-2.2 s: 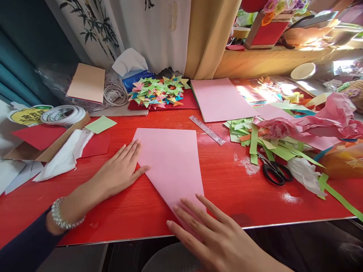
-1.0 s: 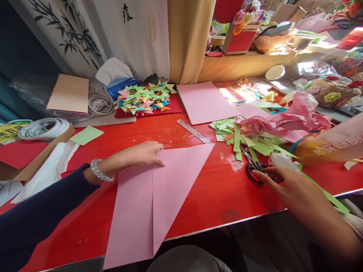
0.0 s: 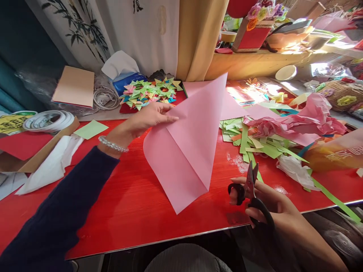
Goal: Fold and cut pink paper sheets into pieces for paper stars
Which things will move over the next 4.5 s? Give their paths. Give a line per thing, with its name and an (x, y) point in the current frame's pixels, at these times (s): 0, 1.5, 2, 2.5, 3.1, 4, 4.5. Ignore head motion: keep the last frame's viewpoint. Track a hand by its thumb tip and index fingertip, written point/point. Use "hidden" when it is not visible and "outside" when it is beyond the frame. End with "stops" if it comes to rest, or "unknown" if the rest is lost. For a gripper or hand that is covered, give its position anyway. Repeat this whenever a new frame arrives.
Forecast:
large pink paper sheet: (186, 147) (205, 156) (173, 152) (165, 140) (154, 106) (157, 111) (160, 112)
black-handled scissors: (251, 195) (308, 73) (232, 132) (246, 128) (206, 174) (200, 172) (198, 172)
left hand: (183, 120)/(184, 115) (190, 131)/(180, 128) (160, 142)/(160, 139) (158, 149)/(156, 149) (144, 134)/(140, 127) (147, 138)/(143, 131) (149, 140)/(147, 134)
right hand: (242, 211)/(232, 182) (263, 100)/(258, 80) (213, 136)/(215, 131) (228, 131)/(224, 116) (197, 190)/(192, 181) (191, 183)/(186, 177) (187, 187)/(186, 179)

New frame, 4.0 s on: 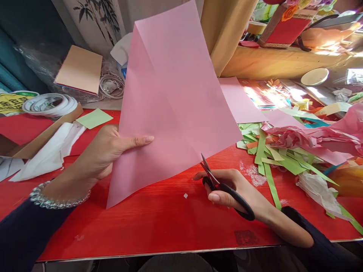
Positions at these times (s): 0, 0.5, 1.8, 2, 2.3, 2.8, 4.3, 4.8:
large pink paper sheet: (170, 106) (173, 107) (172, 108) (172, 110) (176, 118) (178, 122) (181, 133) (181, 139)
black-handled scissors: (216, 185) (213, 185) (211, 185) (211, 184) (211, 184) (210, 183) stops
left hand: (155, 137)/(151, 128) (158, 140)/(155, 131) (157, 140)/(153, 130) (158, 140)/(154, 133) (161, 144)/(156, 141) (162, 147)/(157, 145) (165, 155)/(159, 154) (166, 159)/(161, 157)
right hand: (203, 198)/(194, 185) (198, 202)/(195, 187) (195, 194)/(203, 196) (195, 195)/(201, 195) (194, 195)/(206, 199) (192, 194)/(209, 197) (193, 191)/(205, 195) (193, 191)/(209, 195)

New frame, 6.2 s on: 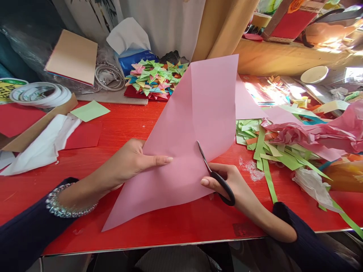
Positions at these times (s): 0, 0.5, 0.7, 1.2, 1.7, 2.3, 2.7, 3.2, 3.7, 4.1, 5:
large pink paper sheet: (183, 147) (183, 151) (184, 154) (184, 158) (185, 163) (183, 167) (184, 171) (184, 175) (183, 179) (184, 185) (185, 190)
black-handled scissors: (211, 172) (211, 172) (212, 172) (211, 171) (214, 171) (212, 169) (213, 168) (212, 167) (212, 165) (213, 163) (214, 160)
left hand: (175, 163)/(172, 155) (176, 166)/(174, 157) (175, 168)/(175, 158) (178, 169)/(177, 162) (181, 176)/(180, 167) (182, 180)/(181, 170) (182, 180)/(181, 173) (183, 181)/(182, 176) (184, 183)/(183, 178) (185, 186)/(183, 181) (191, 188)/(189, 186)
right hand: (193, 182)/(214, 186) (194, 182)/(213, 186) (194, 182)/(211, 185) (194, 181)/(208, 185) (194, 178)/(214, 184) (194, 178)/(213, 184) (194, 178)/(216, 182) (194, 176)/(219, 181) (193, 174)/(216, 179) (193, 172)/(219, 177) (194, 167)/(221, 173)

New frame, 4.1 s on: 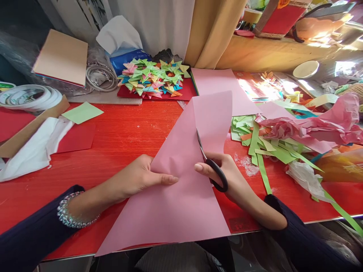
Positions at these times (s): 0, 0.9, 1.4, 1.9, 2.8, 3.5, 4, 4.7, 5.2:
large pink paper sheet: (179, 183) (180, 189) (181, 193) (181, 197) (180, 202) (149, 170) (150, 153) (141, 157) (144, 161)
black-handled scissors: (207, 160) (208, 157) (210, 155) (211, 154) (211, 148) (238, 138) (251, 183) (197, 196) (182, 222)
pink paper offcut strip: hidden (218, 131) (219, 132) (220, 132) (219, 134) (230, 177) stops
left hand: (180, 184)/(179, 180) (185, 186)/(184, 184) (186, 190)/(187, 183) (188, 192)/(187, 189) (188, 199)/(188, 192) (158, 159)/(154, 142) (138, 183)/(136, 151) (111, 158)/(129, 136) (152, 160)/(161, 142)
right hand: (187, 169)/(213, 174) (188, 165)/(215, 170) (189, 161)/(213, 168) (190, 160)/(214, 167) (192, 151)/(213, 161) (226, 129)/(212, 137) (242, 186)/(240, 162) (194, 210)/(184, 173) (194, 233)/(177, 203)

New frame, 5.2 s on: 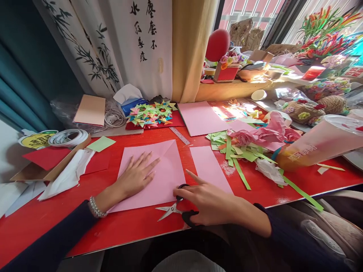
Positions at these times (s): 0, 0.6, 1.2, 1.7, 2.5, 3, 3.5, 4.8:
large pink paper sheet: (149, 174) (159, 189) (165, 202) (164, 206) (162, 185) (159, 183) (158, 179) (159, 179)
black-handled scissors: (178, 208) (227, 143) (159, 141) stops
left hand: (154, 172)/(160, 158) (159, 163)/(162, 157) (158, 181)/(152, 162) (123, 246)/(148, 217) (141, 184)/(136, 178) (138, 183)/(136, 176) (141, 189)/(136, 166) (144, 190)/(140, 168)
right hand: (188, 218)/(174, 198) (228, 148)/(226, 138) (162, 143)/(160, 139) (205, 247)/(183, 218) (180, 215)/(168, 200) (166, 215)/(157, 191) (164, 209)/(157, 184) (167, 208)/(166, 176)

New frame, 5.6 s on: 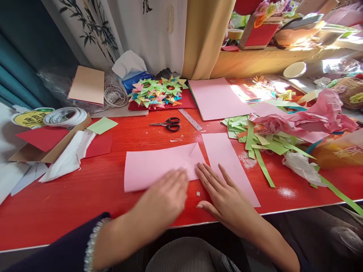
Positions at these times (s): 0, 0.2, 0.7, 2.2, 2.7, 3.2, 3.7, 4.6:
large pink paper sheet: (164, 166) (165, 166) (168, 168) (170, 195) (185, 176) (191, 174) (190, 174) (186, 173)
left hand: (180, 192)/(186, 177) (199, 205)/(197, 183) (139, 212)/(148, 188) (132, 195)/(134, 179) (150, 155)/(157, 150) (149, 157)/(159, 151) (160, 179)/(171, 173) (152, 164)/(170, 158)
right hand: (195, 203)/(195, 170) (194, 203)/(196, 170) (195, 203)/(196, 170) outside/(191, 258) (161, 141)/(149, 135) (164, 150)/(153, 139) (162, 153)/(153, 141) (166, 154)/(156, 140)

